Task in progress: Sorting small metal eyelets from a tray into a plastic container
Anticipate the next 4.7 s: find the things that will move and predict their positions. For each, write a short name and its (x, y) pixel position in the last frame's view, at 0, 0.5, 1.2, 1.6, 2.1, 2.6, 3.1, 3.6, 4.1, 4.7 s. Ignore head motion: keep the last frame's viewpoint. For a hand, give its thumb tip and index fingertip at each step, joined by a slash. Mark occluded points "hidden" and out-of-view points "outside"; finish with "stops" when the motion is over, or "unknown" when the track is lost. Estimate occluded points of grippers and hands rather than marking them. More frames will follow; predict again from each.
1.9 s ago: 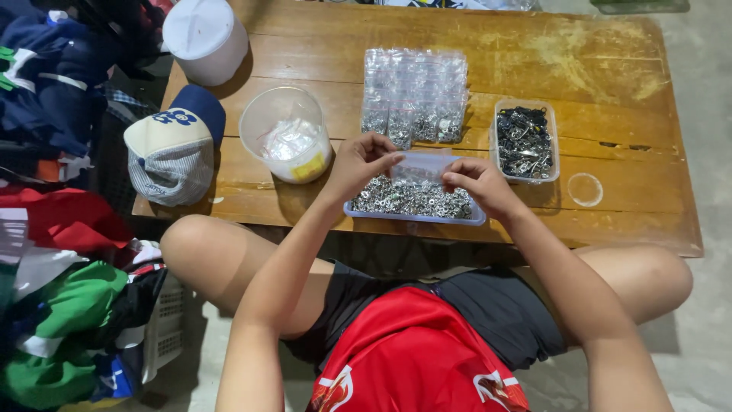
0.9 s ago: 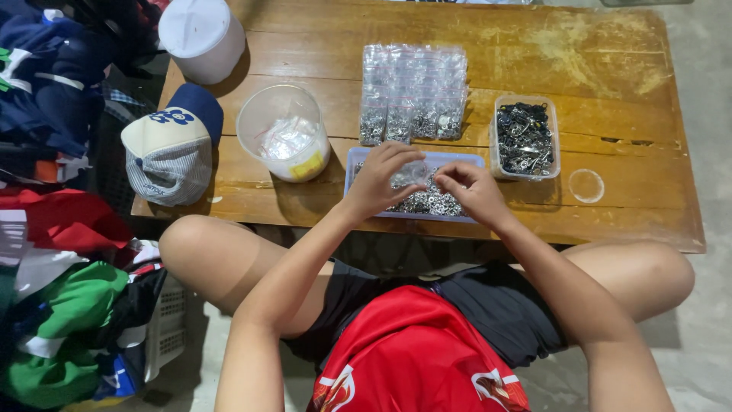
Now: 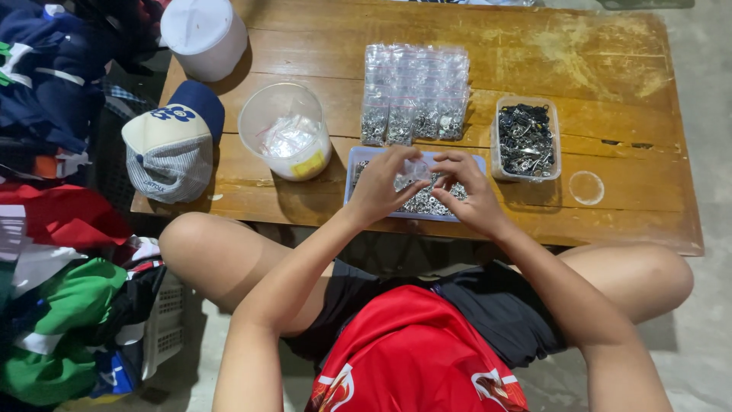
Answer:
small clear zip bag: (415, 172) (420, 165) (420, 177) (420, 177) (394, 150) (394, 149) (394, 150) (398, 158) (418, 184) (418, 186)
left hand: (427, 180)/(421, 153) (401, 185)/(414, 134) (428, 187)/(424, 147) (426, 186)/(424, 147) (412, 159)/(395, 128) (415, 160)/(397, 128) (415, 162)/(396, 128) (419, 172)/(404, 135) (420, 200)/(420, 166) (422, 200)/(420, 169)
right hand: (433, 188)/(432, 169) (439, 172)/(437, 172) (432, 183)/(429, 169) (437, 186)/(426, 168) (422, 198)/(420, 178) (430, 202)/(427, 199) (433, 196)/(430, 194) (432, 186)/(429, 172) (443, 166)/(433, 168) (440, 173)/(430, 169)

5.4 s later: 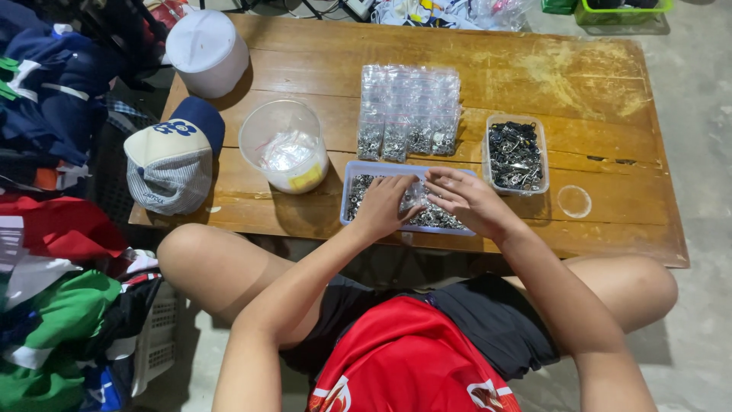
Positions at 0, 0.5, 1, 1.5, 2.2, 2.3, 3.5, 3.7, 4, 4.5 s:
small clear zip bag: (415, 196) (414, 199) (372, 154) (345, 151) (400, 183) (407, 188) (411, 197) (411, 200) (408, 202) (367, 156)
left hand: (421, 207)/(418, 179) (430, 209)/(427, 177) (363, 149)/(377, 128) (322, 126)/(357, 115) (418, 197)/(413, 164) (421, 204)/(418, 171) (424, 208)/(421, 174) (424, 210)/(423, 180) (432, 213)/(427, 186) (348, 134)/(377, 125)
right hand: (442, 181)/(429, 170) (460, 174)/(433, 157) (431, 189)/(424, 180) (406, 214)/(400, 209) (441, 177)/(436, 166) (440, 178)/(435, 166) (433, 183)/(418, 187) (436, 187)/(416, 193) (429, 193)/(409, 202) (441, 193)/(430, 188)

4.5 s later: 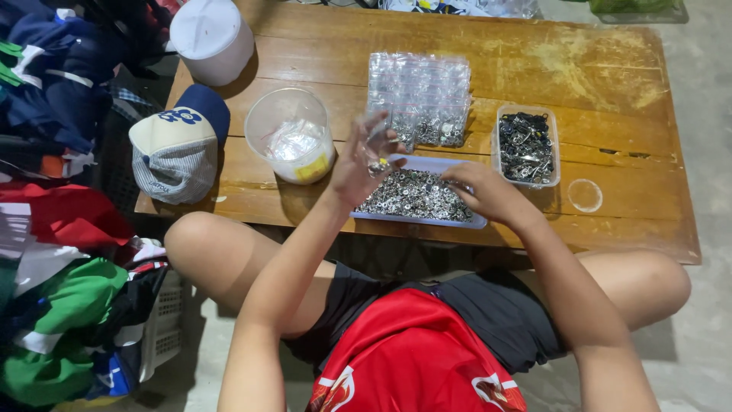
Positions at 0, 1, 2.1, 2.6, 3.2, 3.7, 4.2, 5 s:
small clear zip bag: (374, 147) (359, 133) (396, 140) (423, 179) (427, 186) (426, 189) (425, 191) (411, 189)
left hand: (355, 123)/(384, 114) (379, 143)/(370, 100) (395, 144)/(404, 122) (431, 190)/(430, 161) (434, 195)/(436, 170) (437, 197)/(438, 172) (437, 197)/(440, 171) (426, 168)/(404, 166)
right hand: (448, 185)/(438, 180) (439, 195)/(433, 188) (456, 185)/(446, 165) (459, 172)/(450, 159) (448, 177)/(433, 175) (441, 183)/(434, 180) (438, 180)/(429, 179) (409, 209)/(409, 202)

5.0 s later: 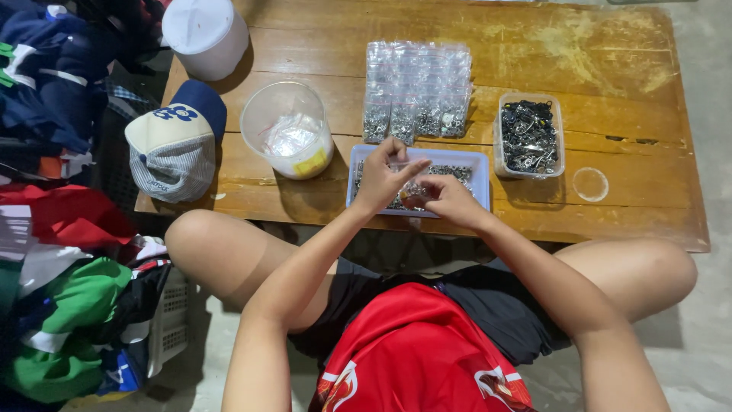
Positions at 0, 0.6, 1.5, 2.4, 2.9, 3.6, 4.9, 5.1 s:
small clear zip bag: (411, 183) (422, 152) (387, 147) (402, 142) (419, 177) (429, 179) (434, 165) (428, 159)
left hand: (426, 162)/(404, 160) (422, 172)/(415, 170) (381, 134)/(397, 122) (402, 149)/(416, 128) (434, 184)/(428, 156) (439, 189)/(435, 160) (433, 188)/(427, 173) (422, 179)/(422, 168)
right hand: (410, 203)/(409, 196) (424, 183)/(426, 168) (430, 196)/(422, 183) (437, 180)/(431, 171) (452, 157)/(454, 144) (442, 169)/(442, 161) (429, 195)/(427, 184) (431, 194)/(429, 176)

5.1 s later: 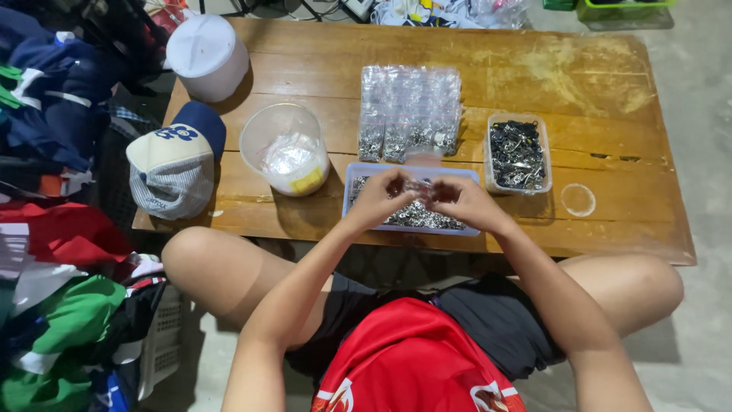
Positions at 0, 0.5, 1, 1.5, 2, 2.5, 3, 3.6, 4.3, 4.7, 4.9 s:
small clear zip bag: (421, 175) (393, 158) (394, 157) (395, 162) (396, 172) (395, 169) (390, 160) (397, 171) (414, 189) (420, 200) (418, 199)
left hand: (415, 195)/(415, 184) (403, 178)/(396, 168) (406, 174)/(397, 167) (394, 172)/(394, 156) (389, 167)/(409, 159) (387, 167)/(405, 153) (395, 168)/(396, 143) (415, 181)/(408, 157) (427, 202)/(418, 177) (431, 210)/(425, 180) (431, 208)/(426, 179)
right hand: (425, 209)/(423, 192) (430, 197)/(424, 187) (436, 202)/(427, 192) (436, 200)/(429, 188) (429, 203)/(425, 189) (435, 203)/(426, 196) (432, 204)/(424, 192) (437, 207)/(427, 195) (450, 176)/(449, 164) (426, 189)/(422, 188) (427, 189)/(422, 188)

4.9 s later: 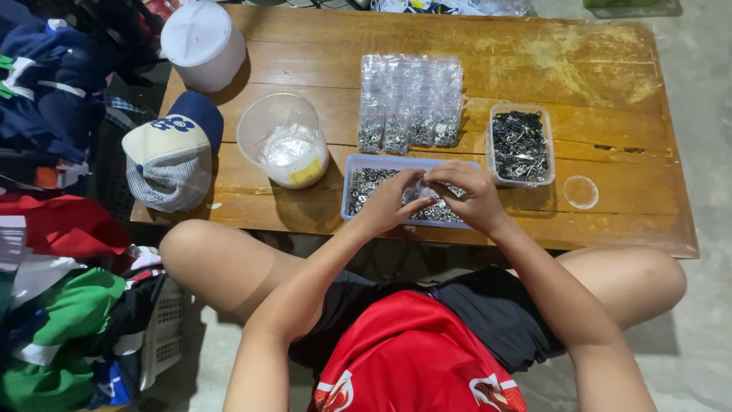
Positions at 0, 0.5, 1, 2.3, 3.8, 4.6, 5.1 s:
small clear zip bag: (419, 192) (416, 184) (407, 188) (397, 155) (400, 168) (422, 192) (420, 193)
left hand: (432, 201)/(427, 172) (430, 193)/(416, 180) (424, 188)/(410, 178) (402, 165)/(412, 159) (397, 169)/(411, 146) (431, 202)/(432, 172) (430, 202)/(429, 171)
right hand: (428, 182)/(422, 181) (446, 175)/(429, 155) (404, 210)/(406, 207) (425, 201)/(423, 193) (430, 194)/(426, 192) (436, 184)/(432, 174) (429, 185)/(421, 178)

